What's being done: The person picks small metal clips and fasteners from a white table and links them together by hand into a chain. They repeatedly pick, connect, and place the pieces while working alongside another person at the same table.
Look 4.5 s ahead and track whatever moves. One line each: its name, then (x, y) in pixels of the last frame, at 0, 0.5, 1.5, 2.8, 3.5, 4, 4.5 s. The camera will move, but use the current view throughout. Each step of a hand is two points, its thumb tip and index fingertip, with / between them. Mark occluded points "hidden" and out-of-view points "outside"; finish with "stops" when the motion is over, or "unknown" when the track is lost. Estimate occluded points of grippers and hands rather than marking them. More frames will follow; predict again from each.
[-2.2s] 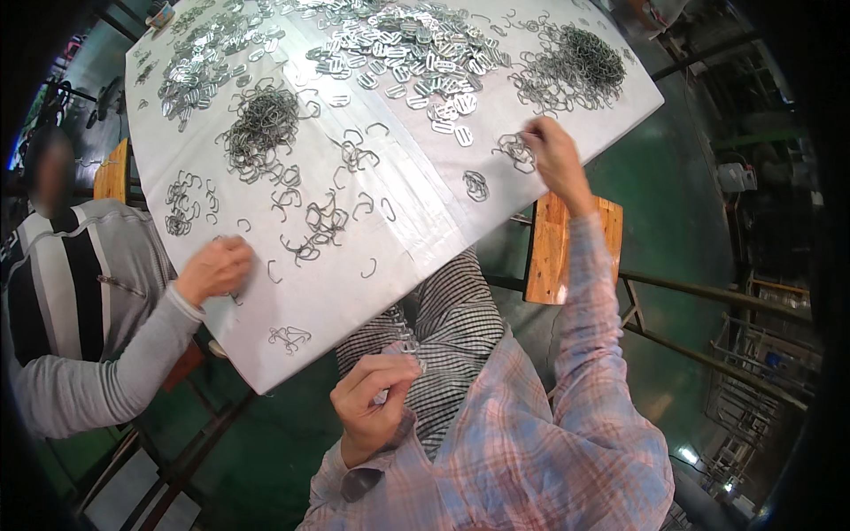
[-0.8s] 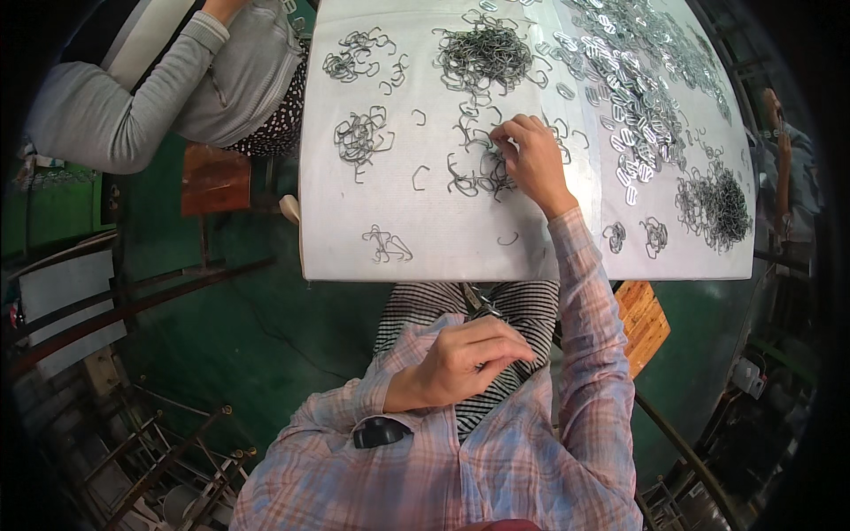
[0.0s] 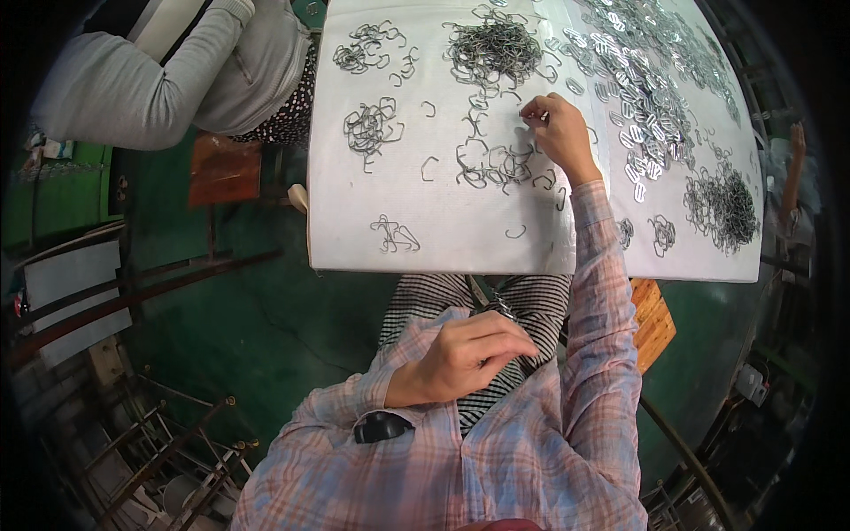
long metal link chain: (489, 295) (485, 298) (513, 309) (520, 300) (520, 302) (522, 305) (541, 325)
C-shaped wire hook: hidden hidden hidden hidden hidden (530, 120) (582, 221)
left hand: (519, 352)/(531, 348) (515, 350)/(527, 346) (512, 341)/(529, 340) (520, 344)/(538, 342) (519, 348)/(535, 347) (520, 350)/(536, 347) (525, 327)/(540, 323)
right hand: (524, 124)/(517, 117) (521, 120)/(519, 116) (503, 140)/(500, 136) (525, 148)/(533, 134) (524, 138)/(524, 136) (527, 138)/(526, 134) (582, 222)/(577, 222)

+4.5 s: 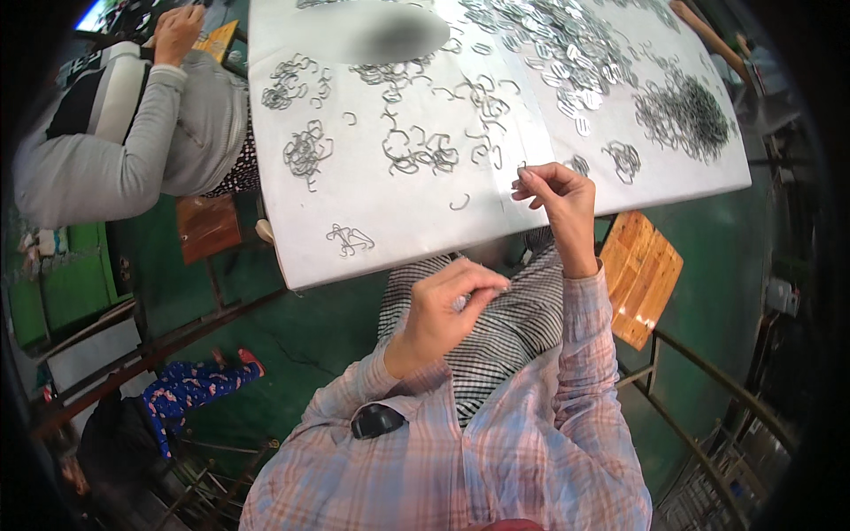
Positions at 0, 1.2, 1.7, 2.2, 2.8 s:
long metal link chain: (505, 284) (534, 235) (541, 257) (544, 263) (519, 251)
C-shaped wire hook: (522, 170) (544, 233) hidden hidden hidden
left hand: (490, 290)/(501, 282) (525, 248)/(527, 225) (531, 269)/(529, 253) (533, 274)/(533, 256) (210, 132)/(206, 109)
right hand: (521, 170)/(518, 173) (548, 241)/(552, 245) (549, 262)/(551, 264) (552, 267)/(553, 268) (565, 269)/(567, 267)

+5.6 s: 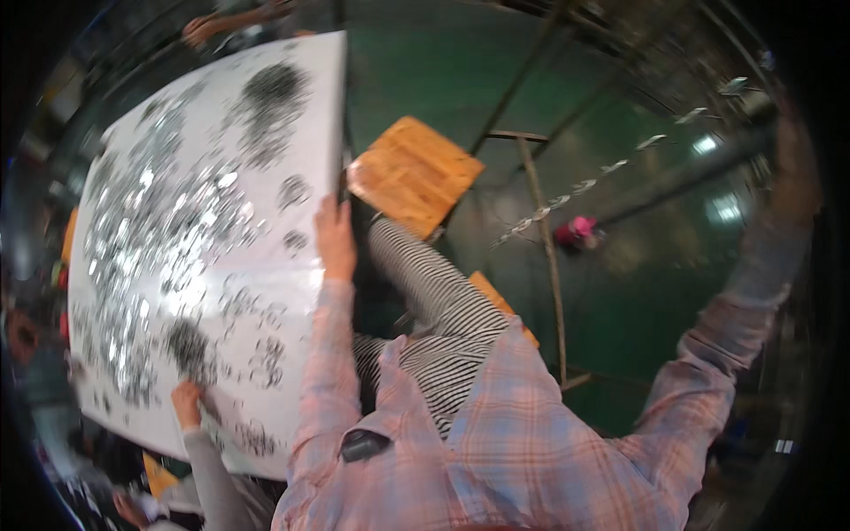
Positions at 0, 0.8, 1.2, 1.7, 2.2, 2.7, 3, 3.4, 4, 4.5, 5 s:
long metal link chain: hidden (701, 287) (721, 272) (730, 250) (721, 253) (721, 253) (721, 253) (721, 253) hidden hidden hidden
short metal link chain: hidden hidden hidden hidden hidden hidden (644, 277) (651, 279) (460, 181) (307, 269) (314, 261)
left hand: (345, 226)/(347, 200) (316, 239)/(311, 200) (306, 245)/(310, 207) (298, 248)/(306, 217) (294, 245)/(306, 217) (294, 248)/(304, 219) (293, 249)/(304, 219) (303, 249)/(312, 218) (376, 329)/(368, 303) (332, 376)/(311, 366) (253, 256)/(247, 250)

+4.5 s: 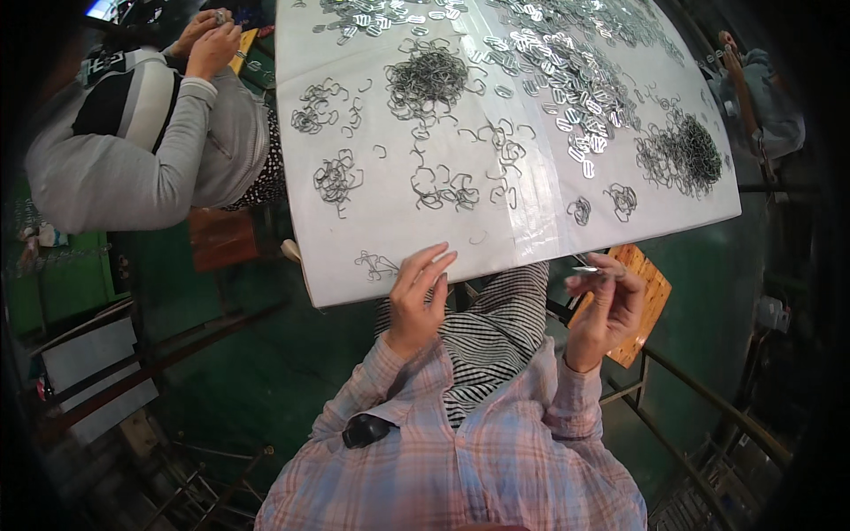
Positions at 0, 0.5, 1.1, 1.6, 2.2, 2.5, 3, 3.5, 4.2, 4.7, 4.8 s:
short metal link chain: (587, 269) (587, 267) (546, 280) (534, 291) (534, 322) (530, 307) (535, 295) (540, 299) (548, 294) (530, 284) (531, 286)
slotted metal buckle: hidden (568, 156) (546, 239) (532, 292) hidden hidden hidden hidden hidden hidden hidden
C-shaped wire hook: hidden hidden (524, 132) (524, 132) (519, 125) (555, 183) (560, 303) hidden hidden hidden hidden
slotted metal buckle: hidden hidden hidden hidden hidden hidden hidden hidden (553, 173) (525, 283) (530, 286)
left hand: (443, 278)/(454, 256) (552, 157)/(557, 148) (546, 240)/(549, 223) (520, 296)/(536, 284) (520, 325)/(535, 315) (520, 311)/(531, 300) (520, 300)/(525, 287) (522, 297)/(529, 278) (554, 183)/(550, 172) (526, 291)/(537, 279) (524, 294)/(535, 281)
right hand: (607, 275)/(607, 267) (595, 271)/(600, 268) (551, 286)/(558, 284) (544, 292)/(550, 286) (517, 123)/(523, 121) (552, 192)/(550, 186) (543, 304)/(547, 302) (543, 310)/(554, 308) (549, 303)/(557, 302) (537, 295)/(543, 293) (534, 296)/(540, 295)

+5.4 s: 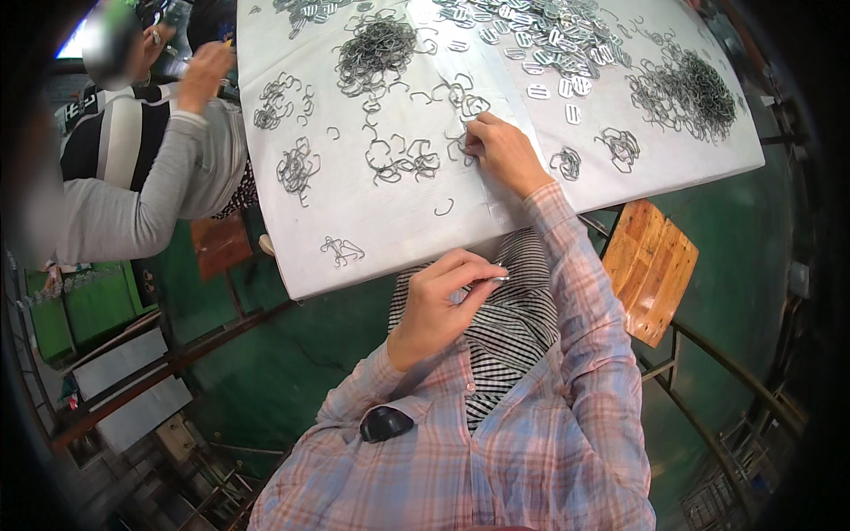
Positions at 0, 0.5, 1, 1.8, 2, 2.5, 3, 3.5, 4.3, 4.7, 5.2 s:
short metal link chain: (501, 279) (505, 281) (514, 266) (543, 271) (547, 271) (527, 251) (516, 274) (507, 282) (515, 263) (527, 266) (518, 270)
bent wire hook: (466, 121) (516, 132) (517, 159) stops
slotted metal buckle: (538, 92) (538, 92) (538, 92) (538, 92) (531, 89) (525, 248) hidden hidden hidden hidden hidden
C-shaped wire hook: hidden hidden hidden hidden hidden hidden hidden (490, 130) (524, 263) hidden hidden
slotted metal buckle: (572, 114) (572, 114) (572, 114) (572, 114) (572, 114) (572, 114) (572, 114) (572, 114) (572, 114) (572, 114) (541, 183)
left hand: (488, 284)/(500, 271) (494, 287)/(507, 273) (506, 275)/(503, 260) (520, 107)/(524, 93) (529, 90)/(522, 76) (517, 258)/(524, 243) (502, 282)/(513, 266) (499, 285)/(508, 272) (503, 274)/(504, 242) (537, 144)/(545, 120) (537, 187)/(533, 172)
right hand: (473, 144)/(474, 142) (518, 139)/(519, 135) (549, 263)/(552, 256) (547, 287)/(554, 284) (546, 286)/(554, 283) (534, 269)/(538, 266) (535, 201)/(534, 195) (493, 130)/(494, 119) (524, 270)/(532, 265) (526, 289)/(532, 287) (525, 283)/(530, 281)

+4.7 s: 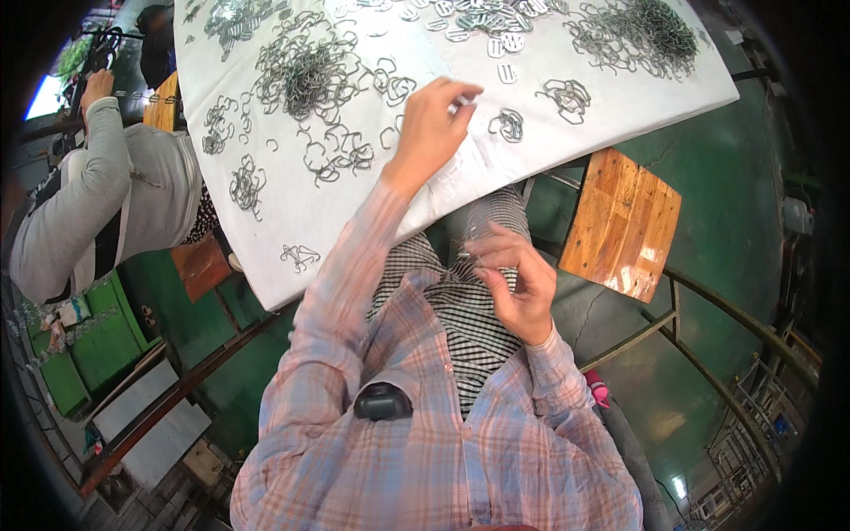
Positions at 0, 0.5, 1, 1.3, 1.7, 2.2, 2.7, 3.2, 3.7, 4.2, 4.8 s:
short metal link chain: (473, 242) (466, 247) (461, 232) (450, 256) (440, 266) (440, 255) (448, 249) (452, 253) (452, 243) (439, 242) (428, 264)
slotted metal buckle: (506, 73) (480, 152) (455, 231) hidden hidden hidden hidden hidden hidden hidden hidden
C-shaped wire hook: (400, 127) (400, 127) (400, 127) (400, 127) (402, 127) (460, 213) (452, 248) hidden hidden hidden hidden
slotted metal buckle: hidden hidden hidden hidden hidden hidden hidden (497, 51) (448, 180) (432, 242) hidden
left hand: (473, 111)/(477, 86) (478, 156)/(472, 141) (452, 244)/(451, 225) (441, 265)/(441, 251) (433, 272)/(435, 258) (432, 264)/(430, 250) (440, 260)/(436, 243) (493, 64)/(484, 49) (449, 187)/(446, 168) (431, 252)/(430, 236) (421, 268)/(422, 255)
right hand: (477, 265)/(481, 263) (477, 260)/(480, 257) (469, 247)/(472, 239) (433, 159)/(429, 156) (410, 132)/(418, 127) (470, 219)/(464, 212) (456, 255)/(463, 251) (453, 273)/(462, 270) (459, 252)/(465, 249) (451, 246)/(453, 238) (414, 131)/(404, 121)

